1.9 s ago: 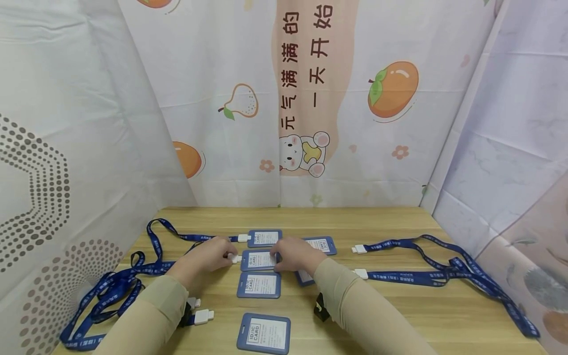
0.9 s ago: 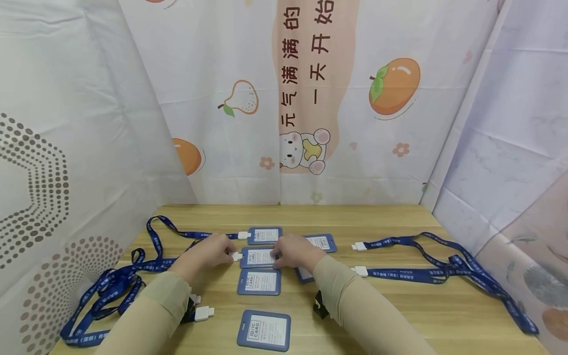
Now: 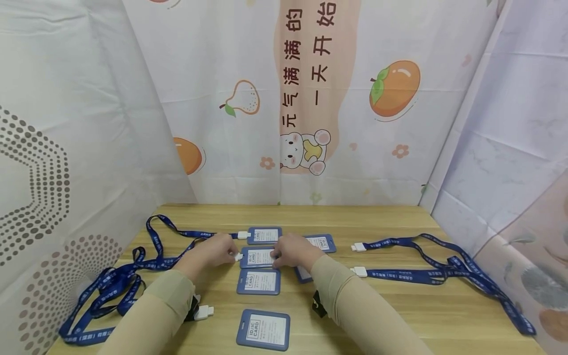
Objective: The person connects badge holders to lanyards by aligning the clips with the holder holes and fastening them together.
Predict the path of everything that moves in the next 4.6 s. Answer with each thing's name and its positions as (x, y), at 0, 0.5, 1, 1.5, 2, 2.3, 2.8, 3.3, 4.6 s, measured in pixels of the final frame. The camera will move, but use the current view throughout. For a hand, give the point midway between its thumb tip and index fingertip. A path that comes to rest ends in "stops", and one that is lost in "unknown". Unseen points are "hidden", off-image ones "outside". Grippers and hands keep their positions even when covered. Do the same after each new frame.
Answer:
left hand: (239, 263) (242, 262) (242, 263) (243, 263) (242, 263) (242, 262) (242, 258) (242, 259) (249, 250)

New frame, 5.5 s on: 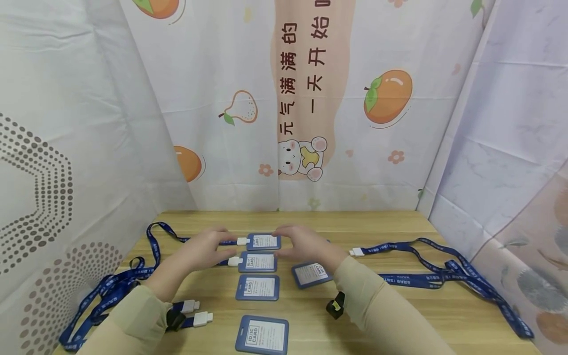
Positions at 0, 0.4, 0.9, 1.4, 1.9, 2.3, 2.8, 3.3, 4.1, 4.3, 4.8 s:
blue lanyard with white clip: (122, 299) (122, 299) (122, 299) (122, 299) (122, 299) (122, 299) (122, 299) (109, 296) (113, 296) (115, 296) (118, 297)
left hand: (241, 249) (233, 258) (224, 266) (215, 273) (206, 284) (201, 296) (194, 305) (193, 310) (198, 299) (202, 297) (209, 293)
right hand: (277, 247) (273, 253) (265, 262) (253, 271) (244, 279) (240, 283) (239, 285) (238, 287) (243, 283) (246, 281) (254, 275)

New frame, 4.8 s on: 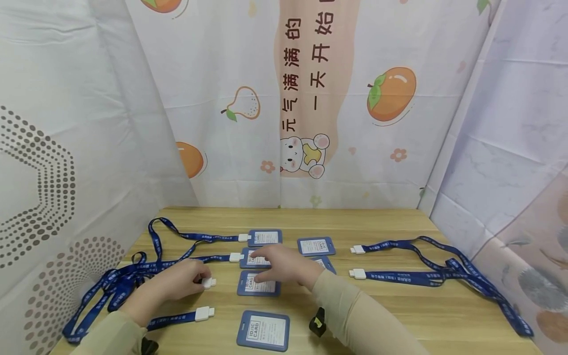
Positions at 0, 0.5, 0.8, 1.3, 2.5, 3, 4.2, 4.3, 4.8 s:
blue lanyard with white clip: (124, 291) (131, 290) (134, 290) stops
left hand: (211, 289) (220, 286) stops
right hand: (256, 271) (265, 266) (269, 263) (273, 260) (272, 286) (272, 289) (274, 295) stops

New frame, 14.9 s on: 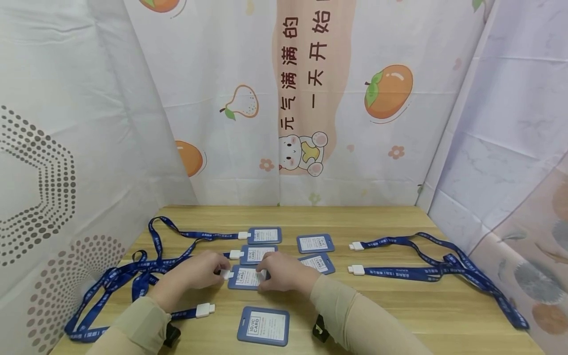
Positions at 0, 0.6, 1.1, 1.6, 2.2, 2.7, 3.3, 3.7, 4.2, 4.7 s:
left hand: (231, 278) (232, 264) (233, 263) (230, 269) (226, 284) (219, 301) (212, 311) (208, 317) (207, 317) (211, 313)
right hand: (260, 285) (260, 270) (263, 262) (265, 265) (260, 276) (251, 288) (241, 296) (237, 301) (235, 304) (240, 299)

